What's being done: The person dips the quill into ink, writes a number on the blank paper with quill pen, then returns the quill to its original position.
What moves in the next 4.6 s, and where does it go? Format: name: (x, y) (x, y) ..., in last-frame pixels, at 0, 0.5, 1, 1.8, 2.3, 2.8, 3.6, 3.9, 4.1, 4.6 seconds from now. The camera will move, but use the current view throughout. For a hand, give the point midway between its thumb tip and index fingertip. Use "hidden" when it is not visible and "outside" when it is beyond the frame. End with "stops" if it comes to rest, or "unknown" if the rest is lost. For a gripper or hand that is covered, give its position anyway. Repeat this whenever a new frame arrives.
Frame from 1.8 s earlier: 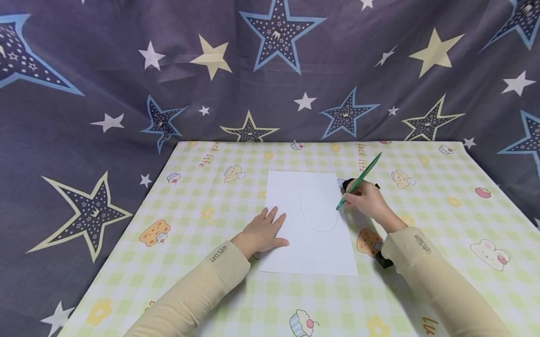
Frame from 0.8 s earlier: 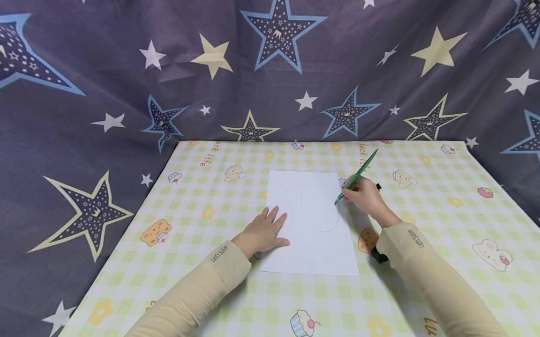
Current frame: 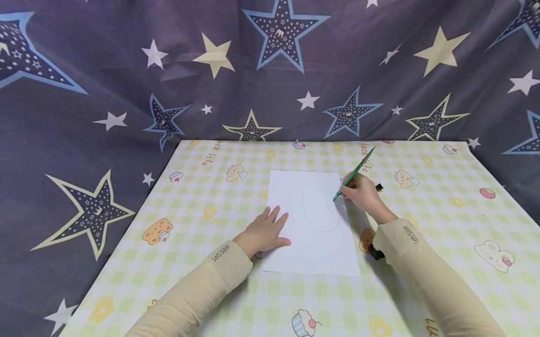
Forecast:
green quill pen: (354, 174) (352, 173) (350, 172) (346, 171) (343, 171) (341, 171) (337, 171) (336, 171) (334, 171) (330, 172)
right hand: (334, 186) (332, 184) (331, 184) (327, 183) (324, 183) (322, 182) (319, 182) (318, 182) (316, 182) (313, 183)

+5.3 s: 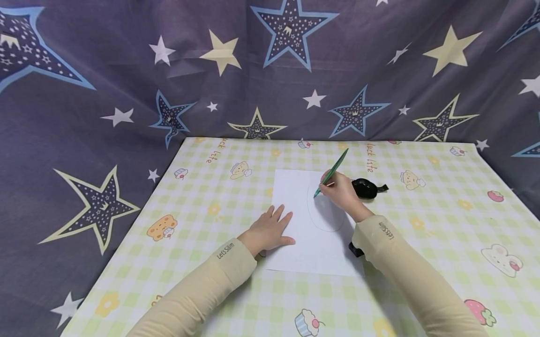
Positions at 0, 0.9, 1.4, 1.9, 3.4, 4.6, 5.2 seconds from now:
green quill pen: (332, 172) (330, 174) (328, 175) (326, 176) (324, 177) (336, 165) (361, 155)
right hand: (314, 183) (312, 185) (311, 186) (309, 187) (307, 188) (315, 177) (336, 164)

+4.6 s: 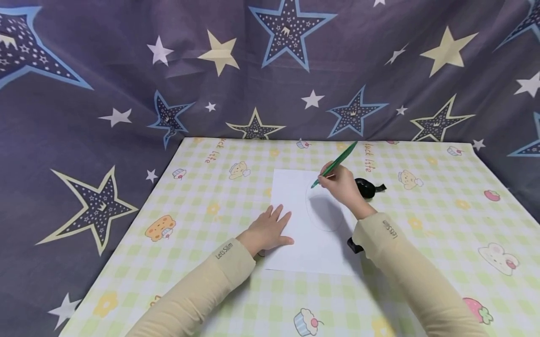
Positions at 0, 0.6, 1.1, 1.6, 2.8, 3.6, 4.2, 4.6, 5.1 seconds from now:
green quill pen: (334, 165) (359, 154) (376, 152) (391, 153) (407, 162) (409, 165) (405, 173) (396, 179) (390, 189)
right hand: (313, 176) (335, 164) (349, 160) (361, 162) (379, 170) (380, 172) (380, 171) (386, 166) (373, 173)

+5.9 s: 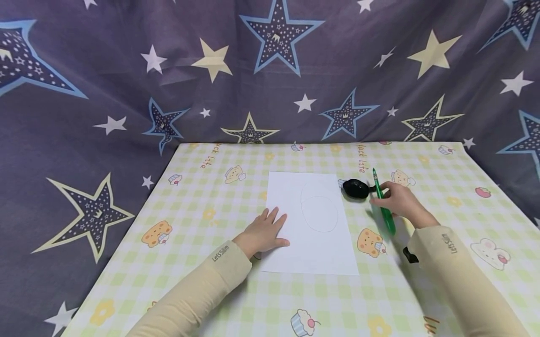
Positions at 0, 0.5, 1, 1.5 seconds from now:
green quill pen: (382, 201) (380, 208) stops

